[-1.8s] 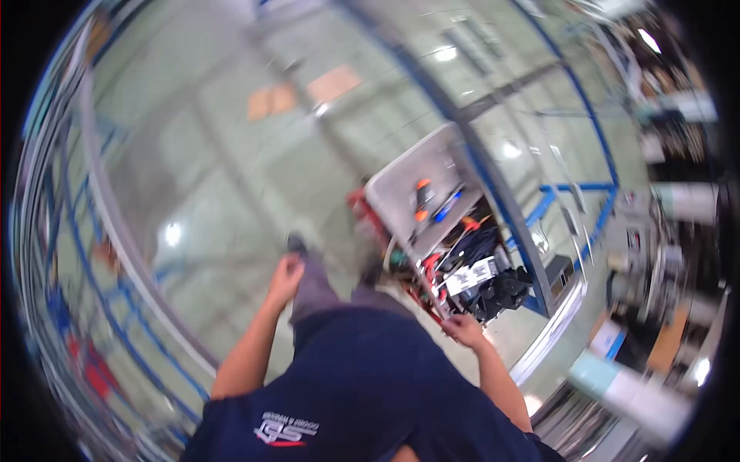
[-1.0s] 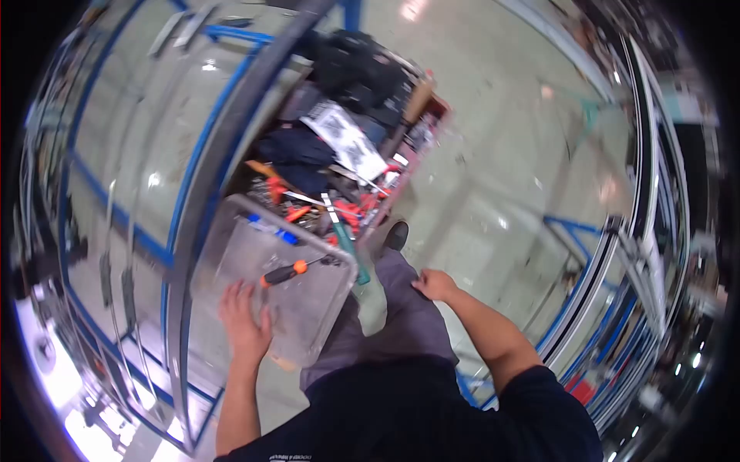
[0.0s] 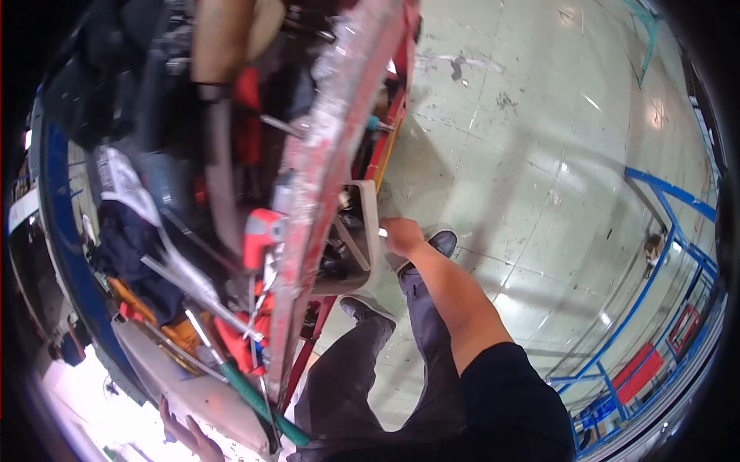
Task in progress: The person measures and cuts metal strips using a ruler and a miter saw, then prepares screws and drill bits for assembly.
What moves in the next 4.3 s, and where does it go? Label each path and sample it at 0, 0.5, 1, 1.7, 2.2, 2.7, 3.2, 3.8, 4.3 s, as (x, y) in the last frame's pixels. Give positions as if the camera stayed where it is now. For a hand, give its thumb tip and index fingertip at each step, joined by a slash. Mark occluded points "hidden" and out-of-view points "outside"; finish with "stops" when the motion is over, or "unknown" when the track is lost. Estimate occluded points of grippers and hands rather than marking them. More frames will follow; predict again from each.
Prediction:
short metal lock strip with gray case: (380, 232) (432, 281) (689, 257) (51, 271) hidden hidden hidden hidden hidden
thin flat metal strip: hidden hidden hidden hidden (80, 117) (65, 156) stops
left hand: (187, 415)/(162, 399) (177, 430)/(148, 415) unknown
right hand: (387, 237)/(385, 228) (476, 340)/(487, 320) unknown

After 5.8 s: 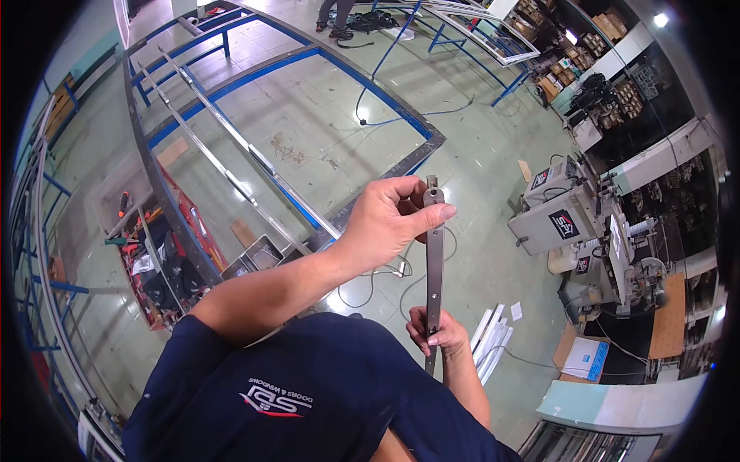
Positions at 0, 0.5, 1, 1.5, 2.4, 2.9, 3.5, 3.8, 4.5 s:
short metal lock strip with gray case: (434, 303) (435, 299) (428, 295) (429, 281) (427, 282) (426, 283) (437, 291) (381, 272) (161, 278)
left hand: (448, 211)/(438, 213) (447, 206)/(437, 208) (440, 224)/(432, 221) (443, 306)/(448, 285) (442, 316)/(448, 295) (441, 315)/(446, 299) (442, 296)/(441, 278) (305, 214)/(311, 214) (153, 268)/(159, 266)
right hand: (431, 342)/(428, 330) (432, 340)/(429, 329) (419, 337)/(419, 324) (418, 298)/(417, 281) (413, 297)/(409, 279) (412, 298)/(407, 281) (415, 295)/(412, 278) (399, 297)/(403, 283) (197, 285)/(186, 254)

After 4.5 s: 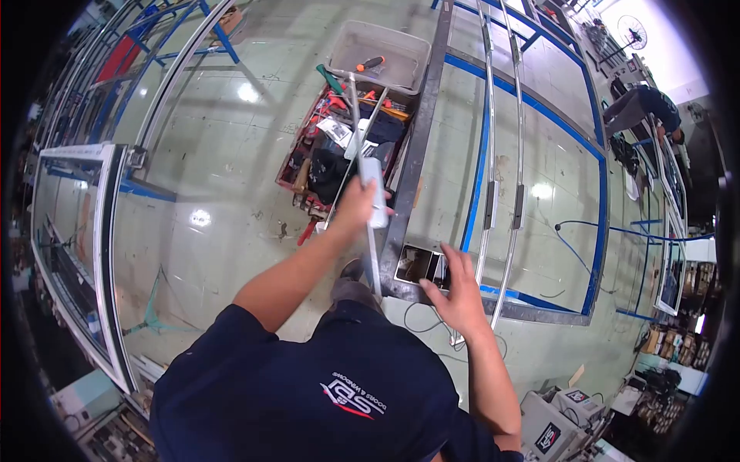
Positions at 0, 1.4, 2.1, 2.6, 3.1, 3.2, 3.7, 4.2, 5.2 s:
short metal lock strip with gray case: (368, 193) (461, 155) (448, 400) (450, 414) (448, 409) (447, 408) (445, 402) (445, 402) (449, 397)
long metal multipoint lock strip: (490, 121) (507, 91) (525, 231) (504, 244) (503, 258) (503, 261) (493, 297) stops
left hand: (374, 179)/(377, 180) (465, 165)/(467, 155) (472, 348)/(474, 346) (466, 325)/(465, 325) (464, 327)/(460, 325) (462, 328)/(458, 325) (460, 356)/(459, 358) (458, 356)/(458, 359) (462, 351)/(466, 353)
right hand: (426, 282)/(446, 246) (479, 346)/(502, 336) (425, 421)/(436, 412) (441, 435)/(451, 425) (440, 431)/(449, 421) (439, 431)/(449, 420) (431, 423)/(440, 411) (430, 416)/(440, 415) (435, 414)/(439, 416)

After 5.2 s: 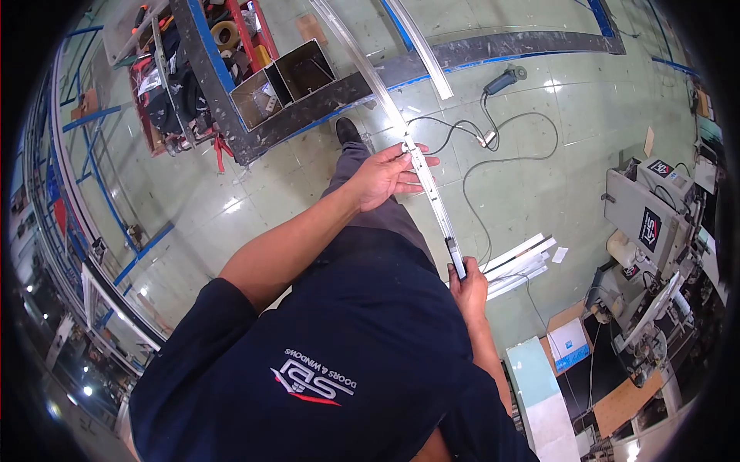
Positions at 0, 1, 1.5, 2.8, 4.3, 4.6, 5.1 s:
short metal lock strip with gray case: (449, 234) (445, 226) (446, 226) (446, 222) (448, 219) (445, 224) (439, 218)
long metal multipoint lock strip: (349, 44) (349, 44) (349, 44) (348, 54) (354, 49) (357, 42) (366, 37)
left hand: (409, 153)/(427, 151) (399, 142)/(418, 139) (399, 144)/(418, 135) (392, 130)/(407, 121) (392, 110)/(398, 110) (389, 110)/(398, 111) (389, 105)/(398, 110)
right hand: (452, 266)/(461, 265) (448, 256)/(458, 257) (449, 257)/(458, 257) (451, 253)/(460, 252) (453, 245)/(463, 242) (449, 250)/(459, 246) (453, 247)/(460, 239)

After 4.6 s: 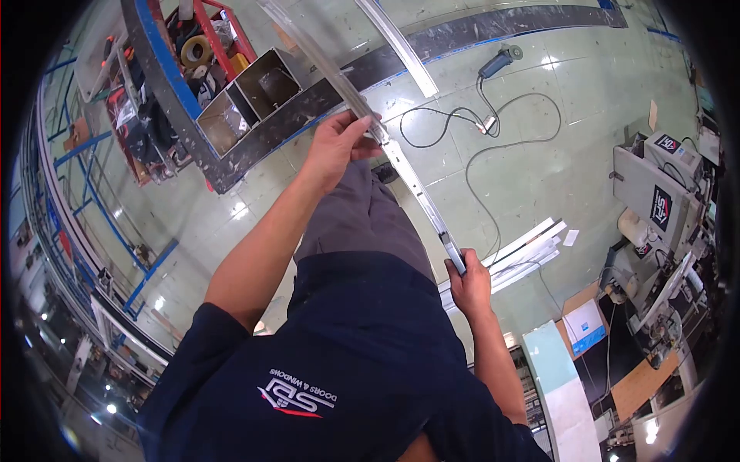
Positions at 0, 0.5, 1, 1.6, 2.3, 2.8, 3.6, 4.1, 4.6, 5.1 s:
short metal lock strip with gray case: (443, 233) (436, 227) (438, 227) (416, 224) (434, 230) (433, 226) (423, 209) (419, 207) (425, 205) (423, 211)
long metal multipoint lock strip: (310, 46) (307, 42) (312, 49) (306, 43) (310, 44) (315, 46) (304, 32) (310, 36) (312, 29) (315, 31)
left hand: (365, 118)/(376, 117) (363, 112)/(376, 115) (366, 113)/(377, 121) (362, 108)/(377, 123) (376, 132)/(381, 125) (380, 129)/(381, 127) (378, 132)/(381, 130) (381, 139)/(380, 133) (385, 134)/(386, 131) (378, 134)/(382, 136)
right hand: (449, 262)/(460, 257) (453, 258)/(461, 249) (454, 255)/(460, 246) (445, 256)/(449, 242) (452, 260)/(458, 251) (451, 258)/(458, 247) (439, 218)/(432, 236) (437, 214)/(422, 224) (443, 205)/(432, 230) (431, 223)/(432, 227)

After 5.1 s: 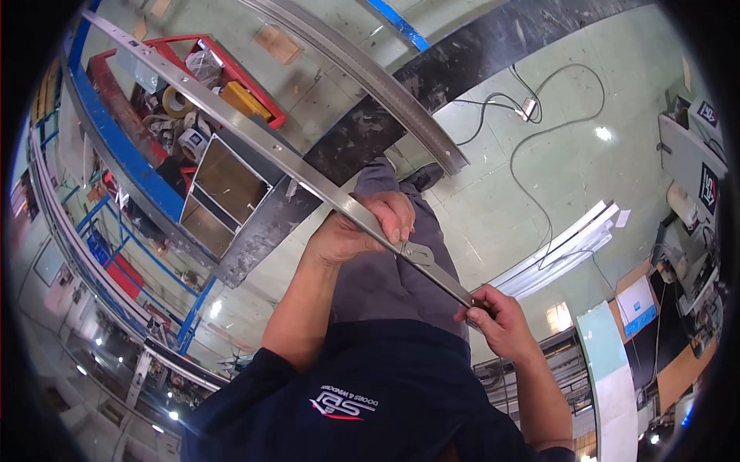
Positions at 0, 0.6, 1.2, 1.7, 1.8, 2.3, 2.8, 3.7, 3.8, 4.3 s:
short metal lock strip with gray case: (459, 293) (461, 285) (459, 293) (462, 295) (469, 293) (455, 298) (433, 293) (426, 294) stops
long metal multipoint lock strip: (237, 121) (271, 152) (307, 168) (311, 174) (312, 174) (313, 174) stops
left hand: (382, 254)/(390, 245) (360, 234)/(393, 208) (364, 238)/(393, 228) stops
right hand: (467, 311)/(469, 310) (457, 301)/(473, 295) (453, 310)/(466, 308) (457, 312)/(468, 310) (462, 310)/(474, 307) (450, 305)/(459, 295) (423, 254)/(425, 272) (414, 260)/(419, 281) stops

